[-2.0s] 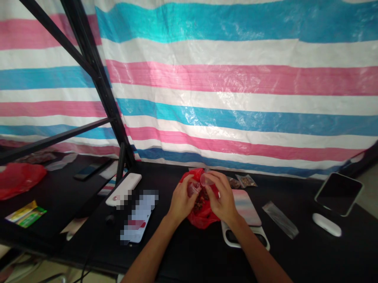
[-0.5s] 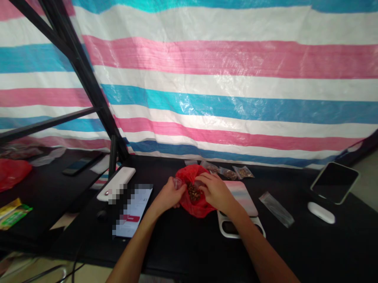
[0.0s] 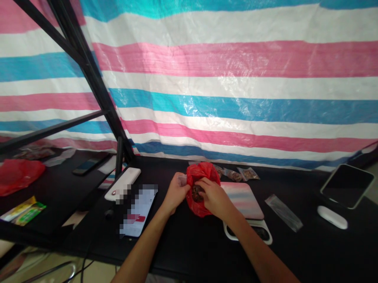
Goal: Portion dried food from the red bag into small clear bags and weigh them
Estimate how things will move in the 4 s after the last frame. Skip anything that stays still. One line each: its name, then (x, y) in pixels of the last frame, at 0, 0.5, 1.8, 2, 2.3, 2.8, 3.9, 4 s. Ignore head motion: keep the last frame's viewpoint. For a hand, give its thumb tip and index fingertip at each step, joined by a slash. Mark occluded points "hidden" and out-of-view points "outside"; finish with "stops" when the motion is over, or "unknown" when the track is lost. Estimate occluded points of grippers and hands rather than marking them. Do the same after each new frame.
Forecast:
small clear zip bag: (182, 182) (190, 183) (183, 181) (182, 181) (179, 180) (184, 185) (176, 183) (177, 184)
small clear scoop cup: (200, 191) (199, 179) (202, 186) stops
left hand: (189, 186)/(187, 178) (192, 185)/(192, 177) (186, 181)/(183, 177) (186, 181)/(183, 176) (182, 180)/(179, 176) (191, 185)/(184, 182) (184, 180)/(179, 176) (185, 181)/(180, 178)
right hand: (202, 192)/(193, 186) (202, 183)/(196, 174) (212, 189)/(196, 173) (212, 188)/(196, 175) (215, 192)/(197, 179) (215, 194)/(197, 180) (213, 193)/(196, 177) (208, 188)/(195, 178)

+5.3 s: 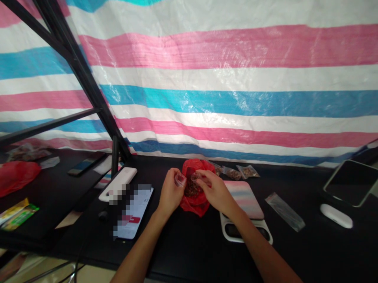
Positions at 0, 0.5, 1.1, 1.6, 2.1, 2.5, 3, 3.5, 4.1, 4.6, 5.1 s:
small clear zip bag: (180, 181) (186, 185) (182, 184) (179, 182) (172, 180) (175, 189) (177, 188) (177, 180) (187, 187) stops
small clear scoop cup: (196, 178) (192, 182) (199, 184) (199, 187) (195, 187) (196, 187) (198, 186) (196, 176) (191, 184) stops
left hand: (185, 179)/(182, 177) (194, 186)/(190, 179) (186, 187)/(184, 182) (189, 184)/(184, 179) (180, 177)/(173, 175) (186, 189)/(180, 183) (189, 186)/(182, 181) (183, 180)/(180, 177) (192, 188)/(192, 180) (190, 188)/(193, 178) (193, 186)/(192, 183)
right hand: (197, 180)/(192, 173) (201, 188)/(183, 174) (208, 189)/(199, 177) (206, 190)/(196, 181) (199, 191)/(194, 183) (204, 190)/(195, 182) (202, 189)/(195, 181) (199, 182)/(194, 173) (197, 187)/(183, 176) (196, 188)/(183, 178) (195, 188)/(187, 183)

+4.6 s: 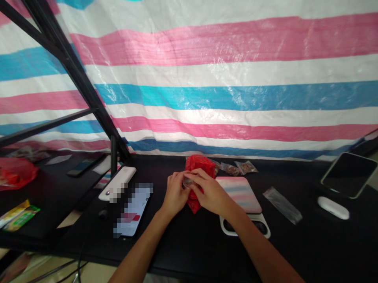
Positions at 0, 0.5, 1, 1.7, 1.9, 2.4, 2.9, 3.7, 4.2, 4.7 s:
small clear zip bag: (187, 183) (186, 183) (181, 184) (175, 182) (177, 181) (179, 183) (177, 179) (185, 182) (179, 179) (182, 181)
small clear scoop cup: (190, 181) (190, 181) (199, 181) (199, 184) (198, 182) (199, 182) (199, 174) (188, 177) (199, 178) (195, 186)
left hand: (188, 185)/(192, 174) (192, 183)/(190, 180) (189, 188)/(183, 184) (185, 182)/(179, 176) (187, 183)/(181, 178) (191, 183)/(186, 181) (186, 177)/(182, 175) (192, 181)/(190, 179) (186, 174)/(183, 175) (187, 183)/(186, 176)
right hand: (194, 184)/(180, 174) (194, 185)/(185, 180) (208, 185)/(196, 178) (205, 189)/(197, 184) (207, 188)/(196, 182) (204, 187)/(196, 181) (204, 179)/(197, 171) (197, 180)/(184, 171) (205, 180)/(195, 171) (187, 184)/(186, 185)

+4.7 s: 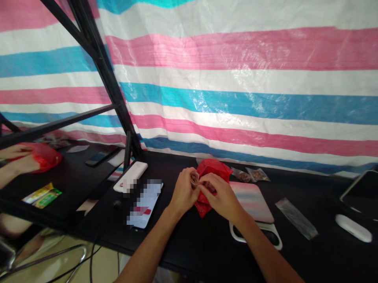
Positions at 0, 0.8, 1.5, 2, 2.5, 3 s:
red plastic bag of dried food: (209, 182) (207, 183) (207, 184) (208, 184) (204, 185) (204, 192)
small clear zip bag: (194, 181) (251, 200) (252, 199) (250, 198) (227, 184) (213, 180)
left hand: (199, 183)/(198, 176) (195, 192)/(207, 180) (191, 178)/(198, 177) (193, 179)/(201, 182) (188, 177)/(195, 179) (194, 180)/(198, 173)
right hand: (201, 185)/(199, 185) (243, 186)/(236, 186) (252, 176)/(245, 174) (248, 203)/(240, 183) (225, 188)/(219, 180) (215, 180)/(211, 175)

